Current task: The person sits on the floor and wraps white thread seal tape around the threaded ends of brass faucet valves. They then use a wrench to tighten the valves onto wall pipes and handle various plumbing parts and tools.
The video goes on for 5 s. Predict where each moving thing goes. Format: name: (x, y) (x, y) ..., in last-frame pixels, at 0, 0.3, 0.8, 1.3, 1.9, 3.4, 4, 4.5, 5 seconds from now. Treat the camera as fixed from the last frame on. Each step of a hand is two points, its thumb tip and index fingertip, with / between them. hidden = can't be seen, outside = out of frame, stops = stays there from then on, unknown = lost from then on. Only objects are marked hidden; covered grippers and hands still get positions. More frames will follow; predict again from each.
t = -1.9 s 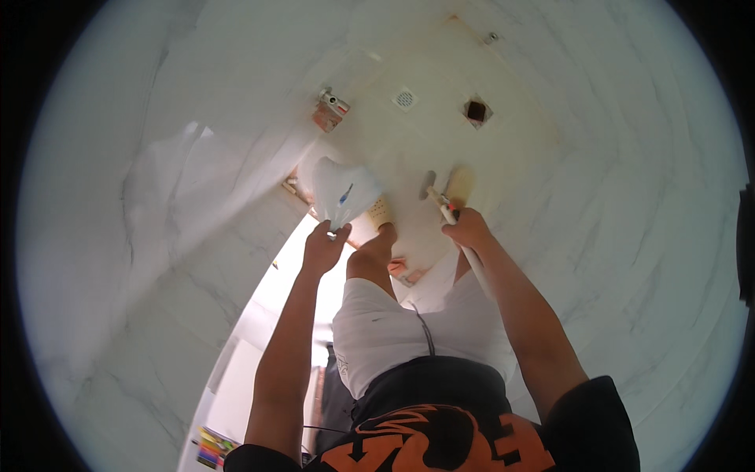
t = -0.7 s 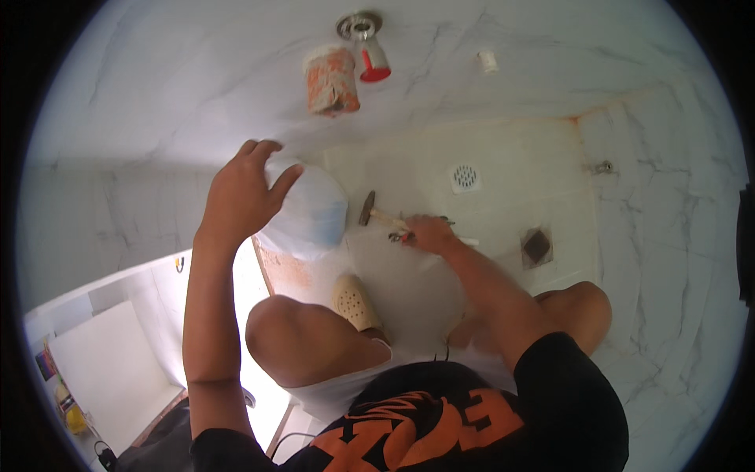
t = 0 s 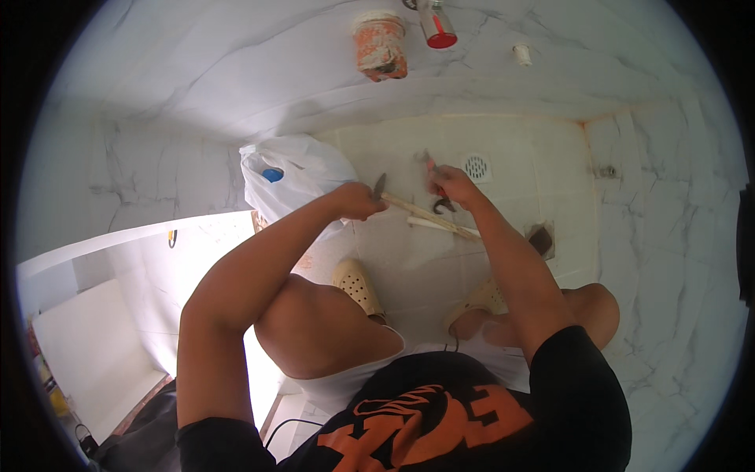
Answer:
red and black wrench: (436, 183) (439, 165) (501, 176) (548, 40) (556, 67) (508, 80) (524, 75) (546, 56) (477, 30)
left hand: (389, 210)/(365, 213) (420, 184)/(419, 189) (472, 164)/(458, 171) (509, 48)/(491, 34) (527, 58)/(517, 50) (496, 60)/(474, 48) (497, 60)/(470, 50) (496, 60)/(484, 55) (502, 82)/(510, 74)
right hand: (428, 174)/(429, 181) (448, 148)/(442, 151) (495, 188)/(498, 174) (564, 54)/(566, 51) (551, 68)/(546, 66) (492, 78)/(486, 76) (524, 81)/(524, 81) (562, 65)/(567, 64) (455, 32)/(463, 23)

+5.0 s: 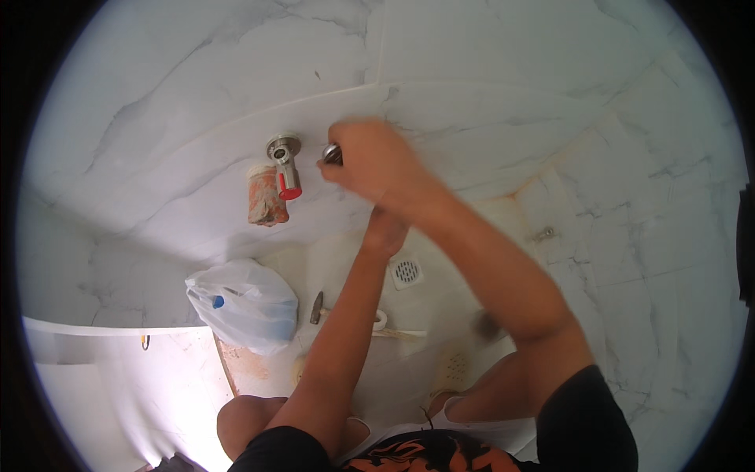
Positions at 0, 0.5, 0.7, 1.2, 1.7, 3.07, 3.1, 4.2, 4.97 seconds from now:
red and black wrench: (352, 153) (420, 186) (444, 163) (373, 155) (432, 172) (393, 136) (378, 146) (425, 172) (416, 153)
left hand: (399, 191)/(411, 178) (396, 245)/(400, 249) (405, 237)/(411, 242) (349, 202)/(371, 201) (379, 236)/(389, 247) (347, 180)/(377, 179) (345, 181)/(376, 177) (418, 167)/(402, 168) (396, 171)/(412, 160)
right hand: (332, 163)/(339, 150) (401, 216)/(409, 196) (435, 182)/(454, 160) (364, 181)/(370, 147) (419, 185)/(416, 181) (385, 148)/(410, 136) (370, 156)/(391, 138) (406, 193)/(412, 177) (441, 158)/(433, 155)

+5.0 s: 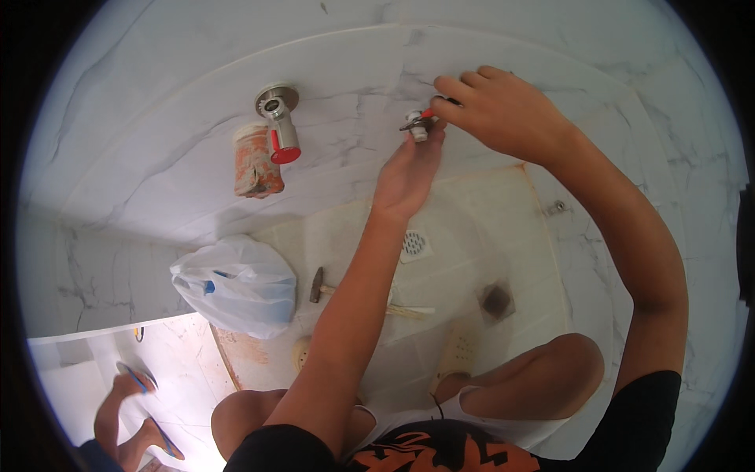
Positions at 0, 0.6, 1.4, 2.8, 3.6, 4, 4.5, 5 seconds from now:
white plastic bag: (238, 286) (238, 286) (238, 286) (238, 286) (234, 287) (228, 302) (227, 314) (231, 315)
wooden-handled hammer: (360, 301) (360, 301) (360, 301) (360, 301) (353, 299) (331, 310) stops
red and black wrench: (441, 109) (365, 126) (377, 188) (349, 228) (340, 226) stops
small white threaded plug: (418, 127) (407, 121) (408, 200) (357, 252) hidden hidden hidden (255, 370)
roll of white thread seal tape: (381, 296) (381, 296) (381, 296) (380, 295) (406, 262) stops
left hand: (408, 133)/(425, 122) (409, 128)/(406, 131) (409, 197)/(410, 194) (366, 255)/(356, 242) (192, 261)/(162, 265) (236, 357)/(237, 342) (245, 394)/(246, 384) (261, 358)/(260, 372)
right hand: (462, 119)/(453, 115) (351, 160)/(357, 150) (425, 177)/(426, 178) (379, 298)/(380, 286) (338, 288)/(331, 281) (254, 269)/(252, 262) (265, 312)/(252, 295) (282, 284)/(270, 282)

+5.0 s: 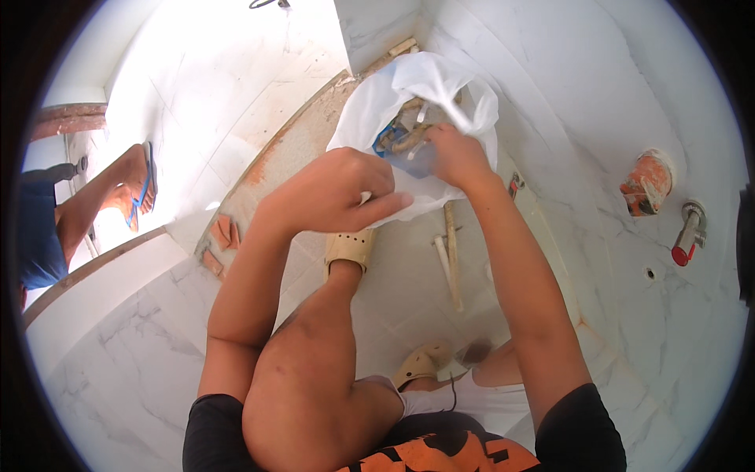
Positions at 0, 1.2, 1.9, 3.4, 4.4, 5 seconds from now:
white plastic bag: (415, 132) (396, 131) (400, 128) (415, 141) (433, 140) (433, 140)
small white threaded plug: (366, 197) (365, 220) hidden hidden hidden (527, 258)
brass faucet with chrome handle: hidden hidden hidden (448, 160) (499, 269) (498, 235)
left hand: (394, 203)/(365, 203) (407, 229)/(407, 224) (372, 134)/(360, 141) (374, 176)/(385, 126) (483, 245)/(476, 235) (507, 248)/(505, 238)
right hand: (440, 160)/(432, 143) (404, 204)/(390, 198) (406, 157)/(405, 129) (463, 172)/(442, 150) (516, 232)/(496, 244) (530, 267)/(535, 263)

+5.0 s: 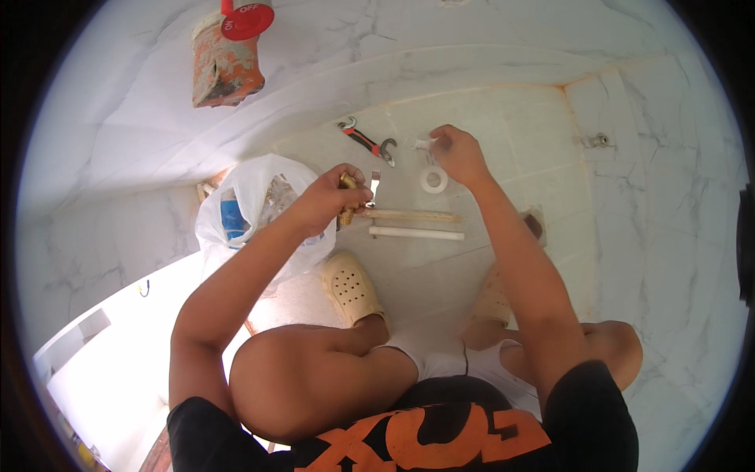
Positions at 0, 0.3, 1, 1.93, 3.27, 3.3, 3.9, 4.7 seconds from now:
roll of white thread seal tape: (434, 179) (429, 170) (412, 140) (415, 161) (422, 127) (422, 126) (455, 112) (449, 112)
brass faucet with chrome handle: (354, 192) (353, 198) (377, 158) (368, 156) (373, 154) (373, 155) (377, 142) (376, 140)
left hand: (370, 188)/(366, 181) (365, 171)/(362, 180) (411, 167)/(405, 119) (408, 144)/(396, 148) (415, 140)/(407, 132) (416, 141)/(408, 133) (425, 129)/(422, 110) (426, 124)/(426, 105)
right hand: (432, 146)/(433, 136) (428, 176)/(428, 163) (417, 158)/(424, 120) (422, 185)/(418, 128) (424, 150)/(444, 94) (424, 151)/(444, 95) (444, 123)/(466, 98) (442, 123)/(464, 97)

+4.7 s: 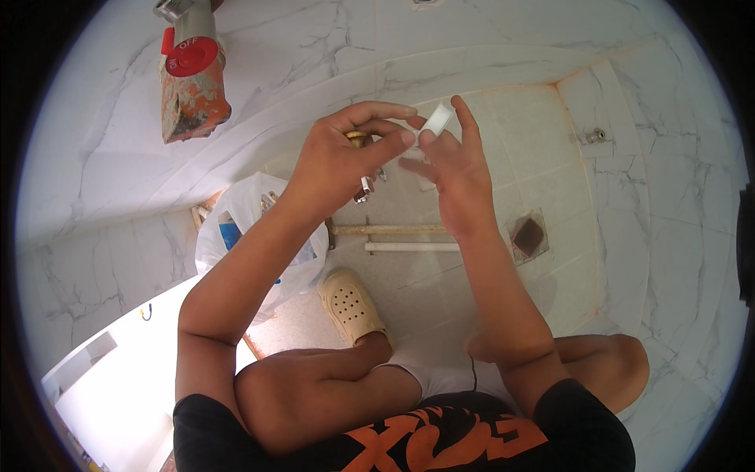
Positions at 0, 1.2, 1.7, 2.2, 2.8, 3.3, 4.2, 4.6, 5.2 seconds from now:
roll of white thread seal tape: (436, 122) (433, 124) (433, 117) (460, 107) (455, 104) (466, 98) (460, 102) (450, 105) (449, 99)
brass faucet with chrome handle: (360, 158) (365, 162) (366, 163) (366, 159) (369, 156) (380, 173) (396, 139) (391, 149) (388, 130)
left hand: (409, 138)/(410, 117) (413, 153)/(413, 130) (409, 146)/(414, 127) (415, 142)/(413, 123) (420, 140)/(412, 118) (373, 115)/(398, 144) (385, 119)/(390, 129) (398, 129)/(404, 132) (414, 140)/(405, 122)
right hand: (427, 135)/(451, 104) (436, 135)/(445, 96) (425, 136)/(441, 96) (431, 141)/(468, 88) (431, 138)/(473, 86) (442, 129)/(477, 87) (436, 135)/(467, 90) (431, 140)/(455, 91) (429, 140)/(456, 85)

